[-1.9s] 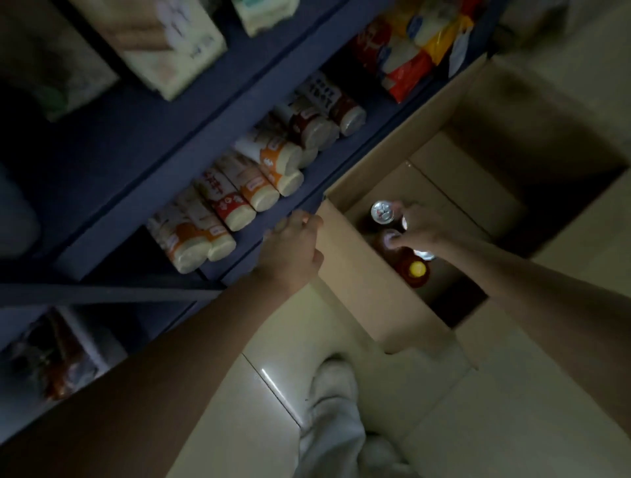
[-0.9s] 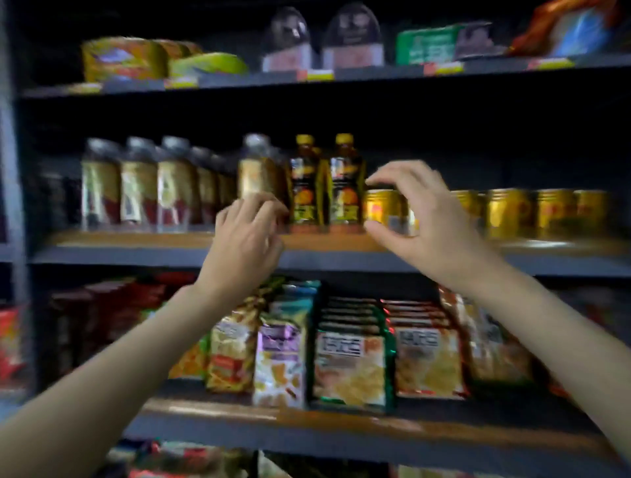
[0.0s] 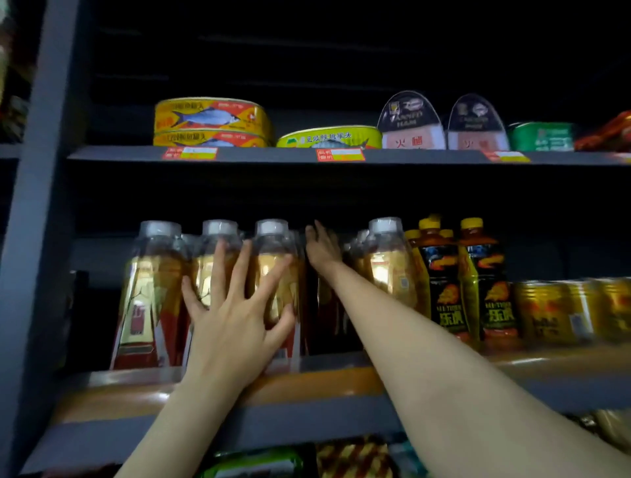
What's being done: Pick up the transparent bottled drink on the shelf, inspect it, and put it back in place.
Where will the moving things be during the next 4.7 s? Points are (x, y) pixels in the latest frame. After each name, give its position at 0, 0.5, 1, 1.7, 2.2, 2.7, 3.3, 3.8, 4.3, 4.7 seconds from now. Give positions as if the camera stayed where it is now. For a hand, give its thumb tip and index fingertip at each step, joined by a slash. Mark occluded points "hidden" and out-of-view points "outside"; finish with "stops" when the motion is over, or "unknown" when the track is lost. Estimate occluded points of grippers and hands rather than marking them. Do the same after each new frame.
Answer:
clear drink bottle with gold and red label: (328, 296) (332, 300) (334, 305) (334, 289) (378, 243) (436, 234) (435, 275) (455, 282) (478, 281) (459, 292)
left hand: (289, 305)/(287, 256) (290, 308)/(286, 259) (289, 307)/(286, 260) (290, 308)/(284, 257) (291, 310)/(287, 260) (357, 249)/(367, 263) (430, 353)/(353, 234) (437, 362)/(425, 240) (421, 390)/(386, 313) (417, 394)/(407, 299)
right hand: (311, 232)/(317, 222) (318, 260)/(327, 230) (328, 278)/(313, 239) (310, 252)/(321, 217) (357, 228)/(410, 146) (472, 187)/(508, 171) (466, 232)/(449, 238) (485, 240)/(448, 256) (500, 284)/(493, 227) (469, 349)/(491, 226)

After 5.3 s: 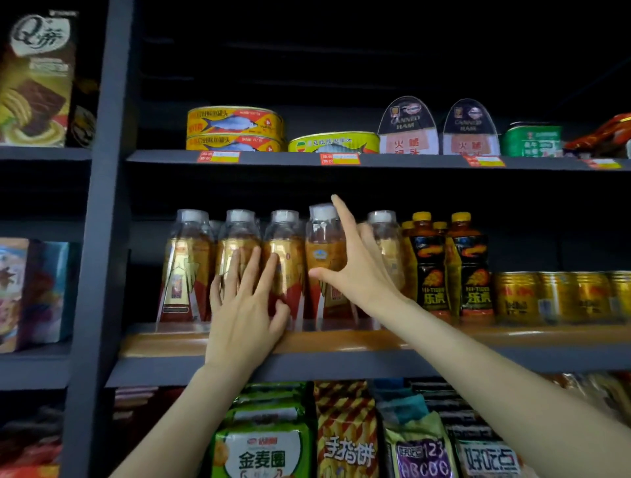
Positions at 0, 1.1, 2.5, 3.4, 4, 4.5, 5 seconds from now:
clear drink bottle with gold and red label: (327, 266) (337, 276) hidden hidden hidden hidden hidden
clear drink bottle with gold and red label: hidden hidden outside outside outside (531, 239) (332, 242)
clear drink bottle with gold and red label: outside outside outside outside outside outside (503, 169)
left hand: (281, 300)/(272, 255) (280, 300)/(272, 254) outside outside outside (562, 251)/(510, 240) (357, 257)/(311, 236)
right hand: (307, 269)/(334, 192) (341, 273)/(321, 227) outside outside outside outside (458, 212)/(549, 102)

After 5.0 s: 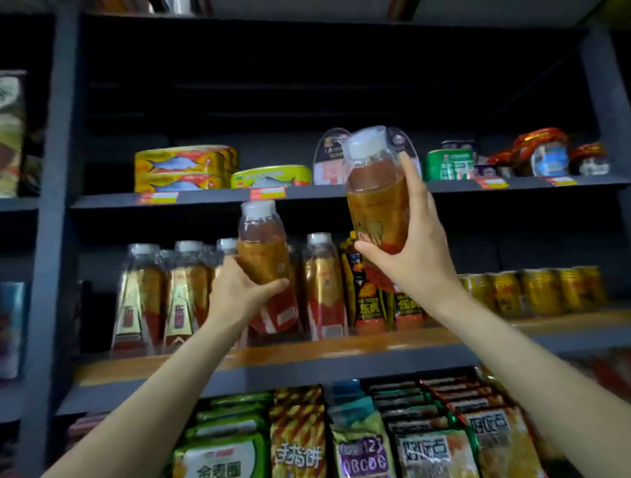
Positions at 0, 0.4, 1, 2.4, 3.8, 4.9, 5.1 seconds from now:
clear drink bottle with gold and red label: (267, 268) (284, 292) (278, 294) hidden hidden hidden hidden
clear drink bottle with gold and red label: (380, 207) (346, 233) (302, 264) (234, 300) (70, 290) stops
clear drink bottle with gold and red label: (227, 276) (227, 276) (227, 276) (227, 276) (280, 280) (195, 299) (175, 304)
left hand: (289, 280)/(250, 263) (304, 294)/(253, 264) (233, 303)/(227, 265) (211, 319)/(216, 280) (178, 331)/(187, 278) (148, 377)/(145, 296) (136, 381)/(146, 317)
right hand: (356, 241)/(403, 156) (334, 260)/(366, 186) (299, 263)/(358, 202) (272, 313)/(281, 297) (293, 238)/(281, 250) (202, 280)/(245, 272) (166, 315)/(208, 284)

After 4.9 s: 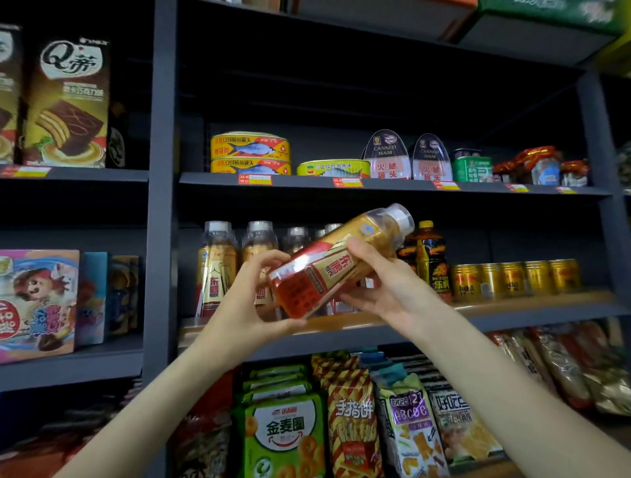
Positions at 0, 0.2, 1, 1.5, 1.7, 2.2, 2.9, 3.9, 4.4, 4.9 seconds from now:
clear drink bottle with gold and red label: (340, 262) (332, 265) (334, 268) (353, 281) (353, 289) (414, 282) outside (601, 258) (602, 253) (602, 253)
left hand: (311, 323)/(297, 259) (302, 326)/(289, 278) (321, 295)/(294, 233) (320, 333)/(308, 294) (329, 347)/(314, 294) (416, 350)/(394, 283) (589, 280)/(574, 265) (573, 279)/(545, 266) (497, 283)/(480, 259) (274, 291)/(275, 254)
right hand: (348, 247)/(347, 246) (330, 273)/(336, 252) (364, 263)/(353, 263) (369, 283)/(375, 250) (366, 296)/(374, 253) (423, 291)/(427, 242) outside (614, 251)/(628, 234) (550, 232)/(550, 218) (309, 258)/(315, 224)

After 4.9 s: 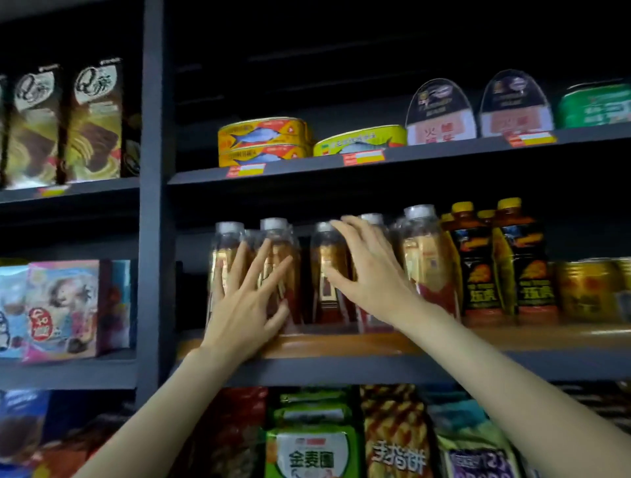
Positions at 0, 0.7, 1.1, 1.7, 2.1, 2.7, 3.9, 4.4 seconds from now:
clear drink bottle with gold and red label: (328, 274) (332, 266) (397, 265) (365, 264) (377, 248) (373, 286) outside outside
left hand: (285, 300)/(289, 255) (276, 300)/(284, 258) (326, 323)/(303, 265) (334, 315)/(316, 229) (325, 309)/(310, 243) (338, 363)/(335, 289) outside outside
right hand: (321, 260)/(330, 217) (314, 252)/(336, 209) (429, 214)/(472, 205) (411, 235)/(410, 240) (410, 218)/(463, 179) (380, 289)/(435, 190) outside outside

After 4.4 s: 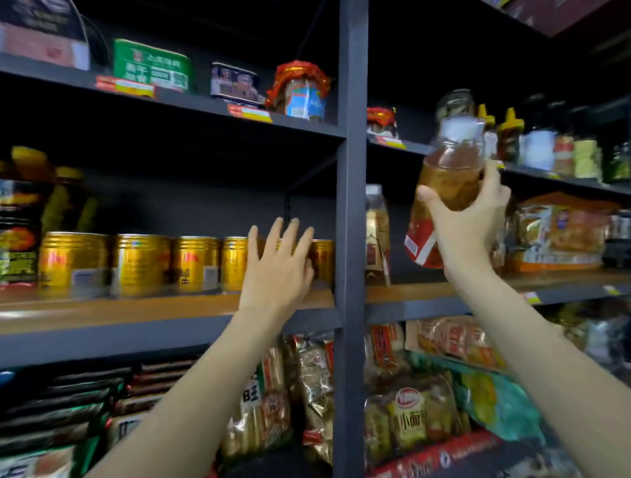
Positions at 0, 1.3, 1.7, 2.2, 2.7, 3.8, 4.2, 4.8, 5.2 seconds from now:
clear drink bottle with gold and red label: (446, 193) (394, 230) stops
left hand: (311, 253)/(309, 217) (162, 258)/(176, 232) outside outside outside unknown
right hand: (424, 181)/(480, 152) (308, 220)/(323, 174) outside outside outside outside outside unknown

